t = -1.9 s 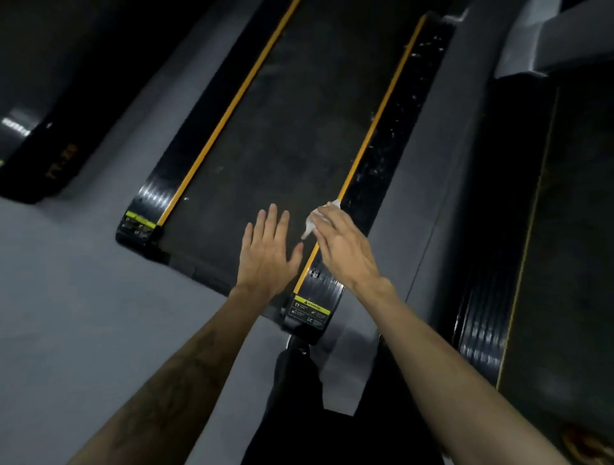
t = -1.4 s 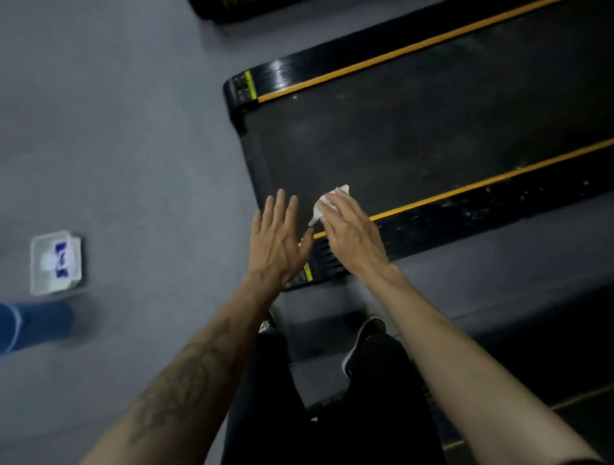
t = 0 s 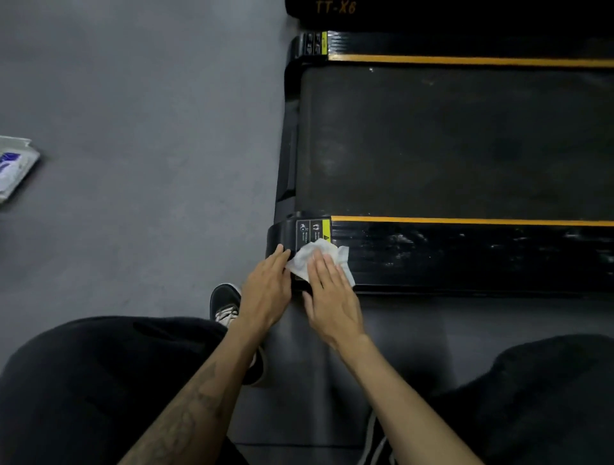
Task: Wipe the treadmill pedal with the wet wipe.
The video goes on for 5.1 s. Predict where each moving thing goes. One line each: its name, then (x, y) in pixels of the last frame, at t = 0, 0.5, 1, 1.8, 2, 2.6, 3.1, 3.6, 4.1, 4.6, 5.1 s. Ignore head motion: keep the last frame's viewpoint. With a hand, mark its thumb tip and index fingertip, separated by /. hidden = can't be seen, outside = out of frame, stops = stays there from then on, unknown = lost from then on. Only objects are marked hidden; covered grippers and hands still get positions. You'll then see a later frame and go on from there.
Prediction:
white wet wipe: (320, 261) (345, 271) (350, 268) (354, 266) (367, 271) (359, 267) (367, 271) (352, 265) (366, 265) (353, 259) (350, 248)
left hand: (286, 268)/(285, 251) (317, 245)/(314, 234) stops
right hand: (306, 295)/(316, 264) (326, 308)/(333, 270) (335, 303)/(335, 269) (339, 301)/(341, 267) (351, 302)/(362, 270) (349, 302)/(347, 268) (355, 302)/(361, 269) (334, 297)/(337, 266) (350, 288)/(361, 262) (332, 277)/(338, 254) (334, 272)/(345, 250)

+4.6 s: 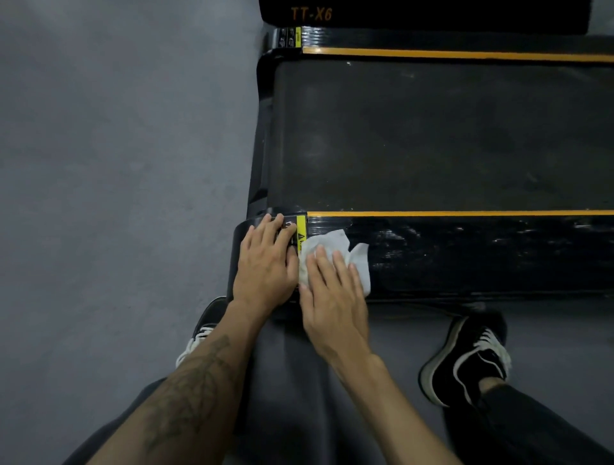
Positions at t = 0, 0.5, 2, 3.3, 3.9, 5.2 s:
white wet wipe: (334, 260) (329, 248) (340, 248) (335, 240) (329, 232) (328, 227)
right hand: (308, 283)/(316, 256) (311, 277)/(324, 251) (323, 272)/(327, 244) (321, 261)/(326, 232) (317, 249)/(321, 222) (307, 244)/(310, 215)

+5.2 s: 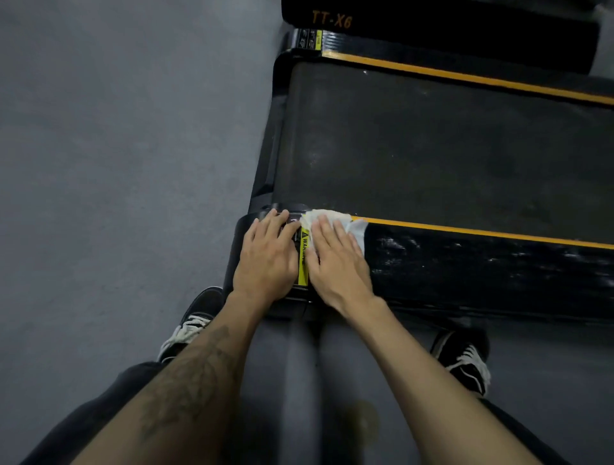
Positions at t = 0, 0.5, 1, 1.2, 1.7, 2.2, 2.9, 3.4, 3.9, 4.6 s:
white wet wipe: (333, 229) (338, 224) (334, 219) (334, 219) (340, 220) (338, 227) (357, 235) (368, 240) (356, 239) (358, 242)
left hand: (288, 244)/(292, 226) (289, 245)/(293, 226) (290, 246)/(294, 226) (289, 245)/(294, 226) (289, 245)/(292, 226) (303, 243)/(296, 232) (312, 247)/(314, 224) stops
right hand: (312, 244)/(317, 215) (329, 233)/(331, 210) (312, 226)/(311, 208) (320, 227)/(319, 206) (315, 231)/(327, 207) (324, 240)/(324, 215) (341, 246)/(343, 220) (351, 253)/(357, 230) (340, 257)/(340, 236) (336, 255)/(341, 233)

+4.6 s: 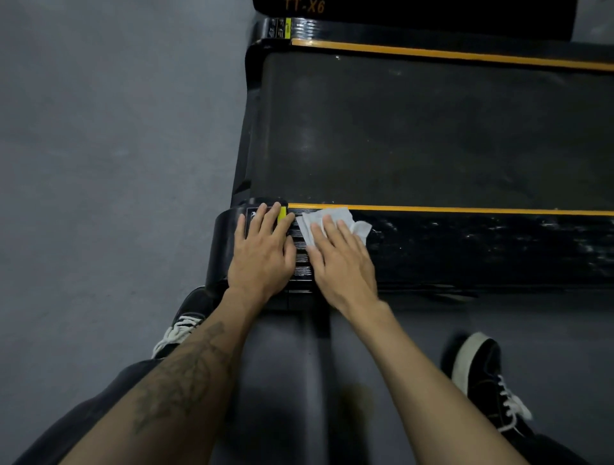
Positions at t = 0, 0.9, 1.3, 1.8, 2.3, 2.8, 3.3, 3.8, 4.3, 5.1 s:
white wet wipe: (333, 229) (342, 245) (337, 240) (344, 243) (339, 251) (342, 251) (343, 263) (352, 259) (355, 271) (368, 271)
left hand: (288, 238)/(288, 215) (289, 238)/(288, 214) (288, 238)/(287, 214) (289, 239)/(287, 215) (288, 238)/(286, 214) (288, 238)/(287, 214) (292, 240)/(300, 220) (305, 238)/(302, 223) (304, 238)/(302, 220) (315, 238)/(312, 228)
right hand: (311, 245)/(317, 223) (322, 265)/(327, 244) (317, 261)/(318, 239) (329, 260)/(335, 240) (317, 272)/(326, 249) (324, 269)/(335, 245) (317, 281)/(333, 257) (335, 281)/(337, 252) (326, 299)/(342, 267) (351, 296)/(356, 266)

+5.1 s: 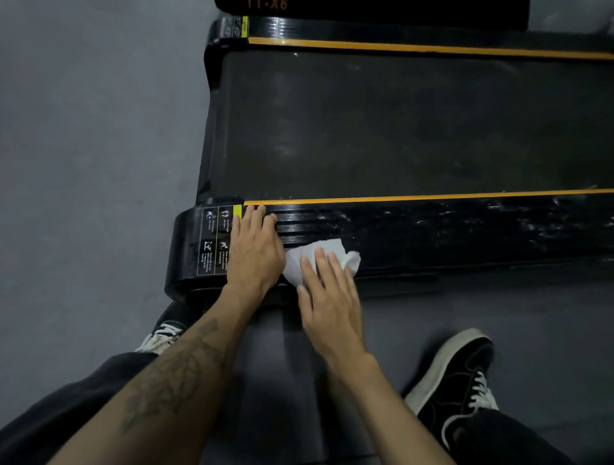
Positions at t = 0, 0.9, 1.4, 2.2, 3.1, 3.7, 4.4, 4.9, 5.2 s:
white wet wipe: (321, 262) (337, 253) (334, 255) (337, 246) (331, 250) (337, 245) (329, 238) (329, 231) (327, 231)
left hand: (271, 234)/(269, 224) (289, 234)/(284, 214) stops
right hand: (306, 287)/(310, 258) (323, 278)/(325, 248) (318, 275)/(324, 250) (322, 265)/(326, 240) (312, 265)/(319, 243) (321, 258)/(328, 237) (309, 252)/(317, 229) (311, 258)/(317, 235) (310, 256)/(313, 235)

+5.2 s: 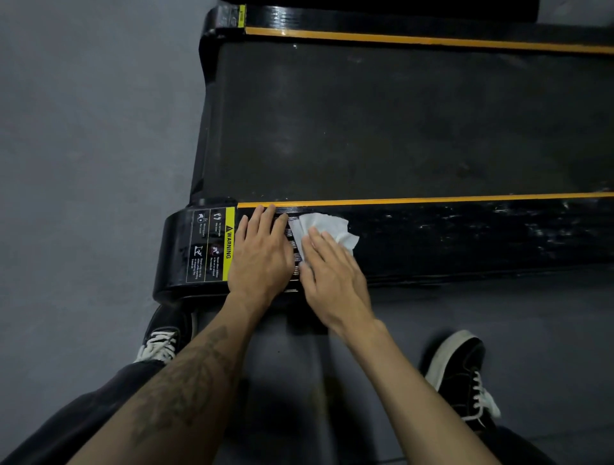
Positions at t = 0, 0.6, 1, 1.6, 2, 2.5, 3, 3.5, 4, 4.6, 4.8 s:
white wet wipe: (324, 236) (331, 237) (330, 229) (335, 228) (325, 213) (339, 211) (337, 211) (347, 212) (361, 225) (362, 229) (353, 234)
left hand: (283, 237)/(279, 218) (281, 238)/(279, 219) (282, 238)/(280, 218) (283, 239)/(280, 220) (282, 238)/(280, 219) (282, 239)/(280, 218) (283, 238)/(281, 217) (289, 237)/(286, 216) (289, 236)/(284, 216) (303, 236)/(297, 214) (304, 235)/(298, 212)
right hand: (306, 263)/(310, 239) (310, 262)/(313, 241) (310, 250)/(312, 232) (309, 247)/(316, 231) (302, 231)/(306, 218) (322, 221)/(322, 200) (312, 233)/(316, 218) (328, 228)/(330, 207) (334, 244)/(341, 224) (343, 248)/(347, 228) (331, 256)/(334, 235)

